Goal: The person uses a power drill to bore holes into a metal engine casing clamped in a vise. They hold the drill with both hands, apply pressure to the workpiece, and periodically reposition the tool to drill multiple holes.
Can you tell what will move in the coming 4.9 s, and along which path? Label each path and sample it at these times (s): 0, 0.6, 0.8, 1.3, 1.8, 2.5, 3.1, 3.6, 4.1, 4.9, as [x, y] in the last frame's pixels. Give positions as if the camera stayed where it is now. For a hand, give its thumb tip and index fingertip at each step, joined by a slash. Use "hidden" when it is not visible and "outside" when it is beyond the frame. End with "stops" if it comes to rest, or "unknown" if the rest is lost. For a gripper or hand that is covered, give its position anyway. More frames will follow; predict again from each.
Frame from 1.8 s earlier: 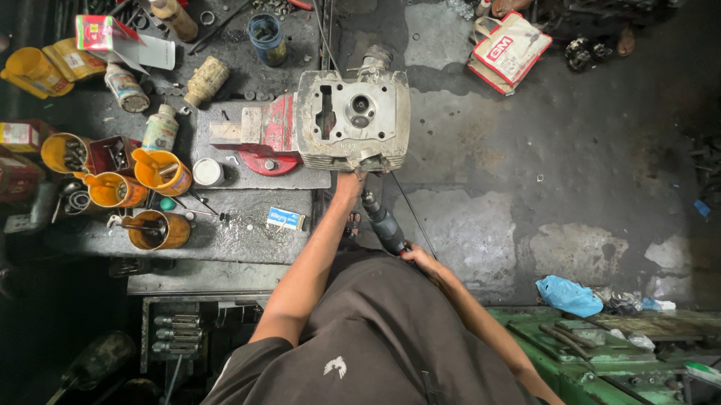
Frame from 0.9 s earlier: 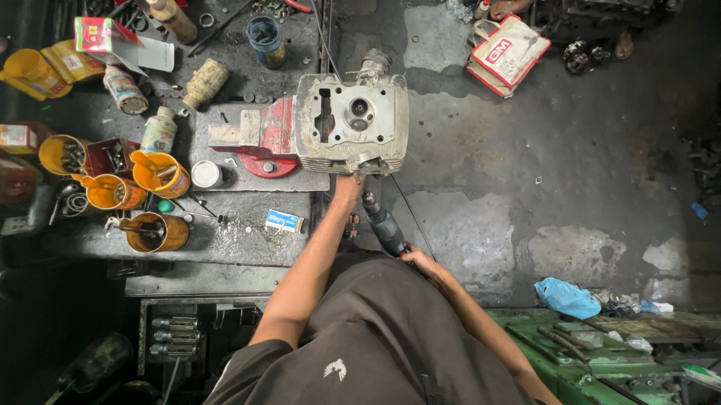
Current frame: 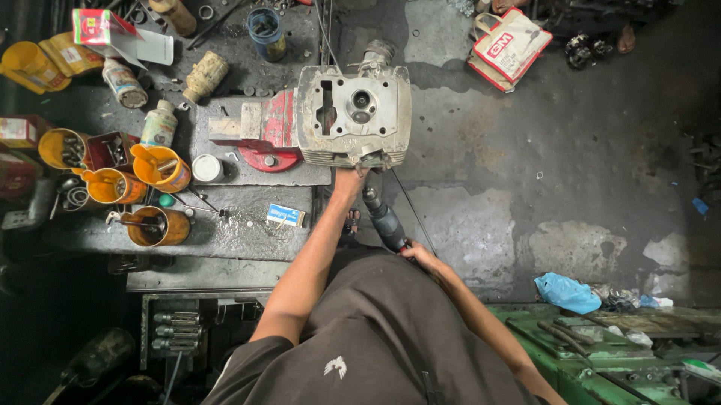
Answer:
grey corded power drill: [385, 224] [386, 224] [386, 224] [386, 224] [384, 225] [380, 235] [386, 241] [386, 237] [396, 235] [442, 217]
thin black rod: hidden hidden hidden hidden hidden [345, 187] [331, 203] [337, 216] [377, 200] [253, 204]
left hand: [379, 153]/[375, 147] [376, 153]/[379, 154] [376, 155]/[376, 153] [378, 155]/[380, 156] [372, 163]/[375, 165] [351, 170]/[359, 169] [337, 195]/[347, 201] [359, 211]/[362, 215] [397, 206]/[398, 216] [307, 185]/[342, 188]
right hand: [396, 252]/[389, 237] [395, 253]/[389, 237] [395, 253]/[390, 238] [397, 253]/[391, 237] [392, 252]/[388, 242] [395, 260]/[387, 248] [400, 260]/[399, 239] [406, 238]/[395, 247] [410, 265]/[400, 239] [446, 253]/[432, 249]

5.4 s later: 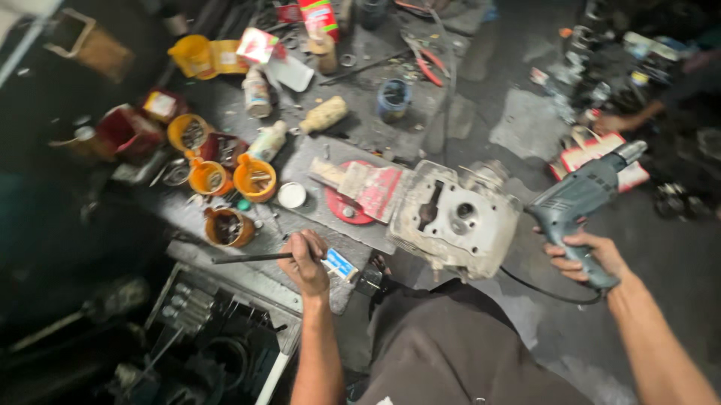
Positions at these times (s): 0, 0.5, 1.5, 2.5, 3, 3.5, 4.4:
grey corded power drill: [578, 198] [460, 57] [421, 26] hidden hidden [470, 66] [470, 66]
thin black rod: [257, 258] [270, 331] [385, 328] [467, 304] [425, 293] hidden hidden
left hand: [294, 236]/[314, 255] [310, 291]/[338, 301] [415, 344]/[411, 313] [464, 298]/[460, 262] [440, 270]/[470, 227] [437, 265]/[463, 224] [439, 268]/[463, 229]
right hand: [572, 240]/[541, 234] [466, 88]/[465, 98] [452, 42]/[448, 25] [464, 311]/[454, 296] [436, 247]/[419, 239] [433, 265]/[426, 229] [431, 262]/[420, 244]

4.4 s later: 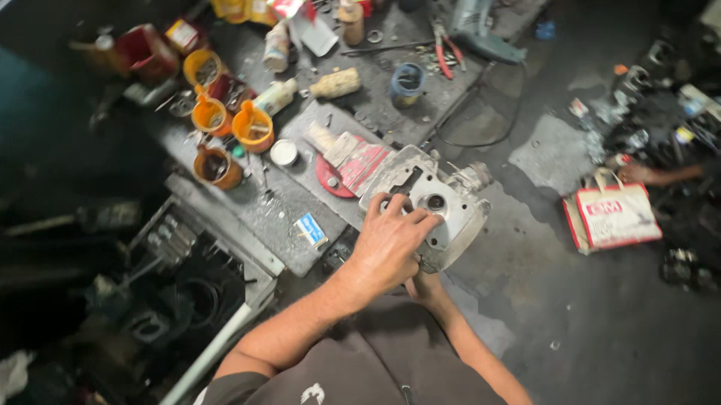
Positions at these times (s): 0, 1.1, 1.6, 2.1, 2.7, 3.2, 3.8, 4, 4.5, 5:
thin black rod: hidden hidden hidden [401, 271] [393, 271] [393, 276] [396, 272] [409, 266] [410, 257] [410, 257]
left hand: [406, 251]/[438, 219] [472, 221]/[480, 204] [440, 234]/[467, 208] [375, 328]/[391, 321] [393, 248]/[404, 249] [402, 247]/[415, 257] [409, 245]/[424, 260] [402, 278]/[403, 266] [292, 199]/[277, 170] [310, 188]/[295, 155]
right hand: [409, 252]/[405, 233] [413, 250]/[426, 235] [418, 249]/[434, 229] [407, 259]/[401, 265] [407, 249]/[400, 244] [407, 249]/[396, 246] [415, 249]/[407, 244] [434, 249]/[438, 241] [420, 269]/[431, 260] [413, 286]/[423, 280]

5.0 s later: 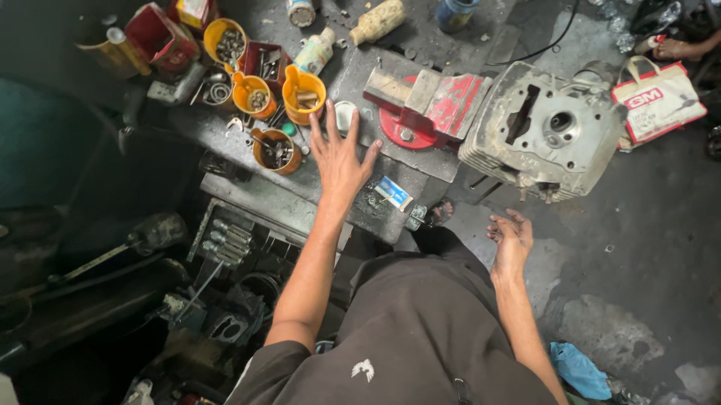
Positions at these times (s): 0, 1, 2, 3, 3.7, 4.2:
thin black rod: [490, 191] hidden hidden [484, 198] [402, 214] [375, 201]
small metal engine valve: [554, 139] [554, 139] hidden [610, 237] [459, 200] [426, 198]
left hand: [379, 143]/[354, 110] [557, 223]/[559, 135] [491, 230]/[488, 198] [496, 220]/[484, 221] [393, 212]/[391, 212] [371, 204]/[359, 205]
right hand: [501, 220]/[508, 212] [544, 203]/[542, 193] [508, 177]/[559, 119] [598, 217]/[621, 207] [466, 204]/[472, 187] [408, 208]/[409, 180]

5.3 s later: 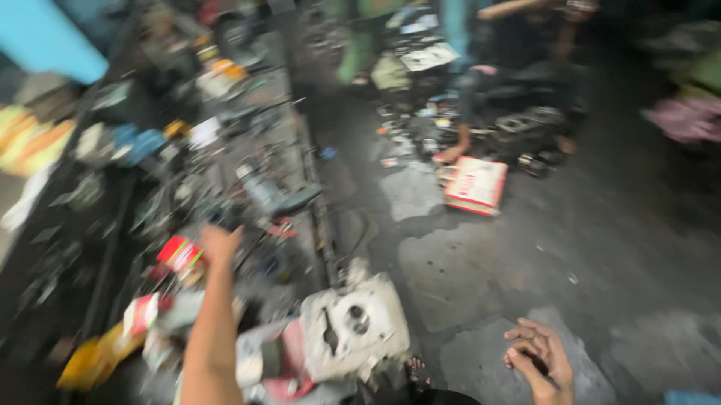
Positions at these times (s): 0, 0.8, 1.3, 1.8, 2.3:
dark grey plastic jar: [222, 217] [213, 213] [270, 243] [297, 308] [305, 323]
small metal engine valve: [532, 358] [513, 323] hidden hidden hidden
left hand: [247, 220]/[199, 214] [242, 203]/[204, 194] [285, 264]/[259, 238] [324, 322]/[314, 326] [319, 336]/[320, 338]
right hand: [515, 355]/[525, 324] [496, 320]/[499, 300] [406, 327]/[388, 288] [353, 352]/[335, 330] [356, 374]/[342, 349]

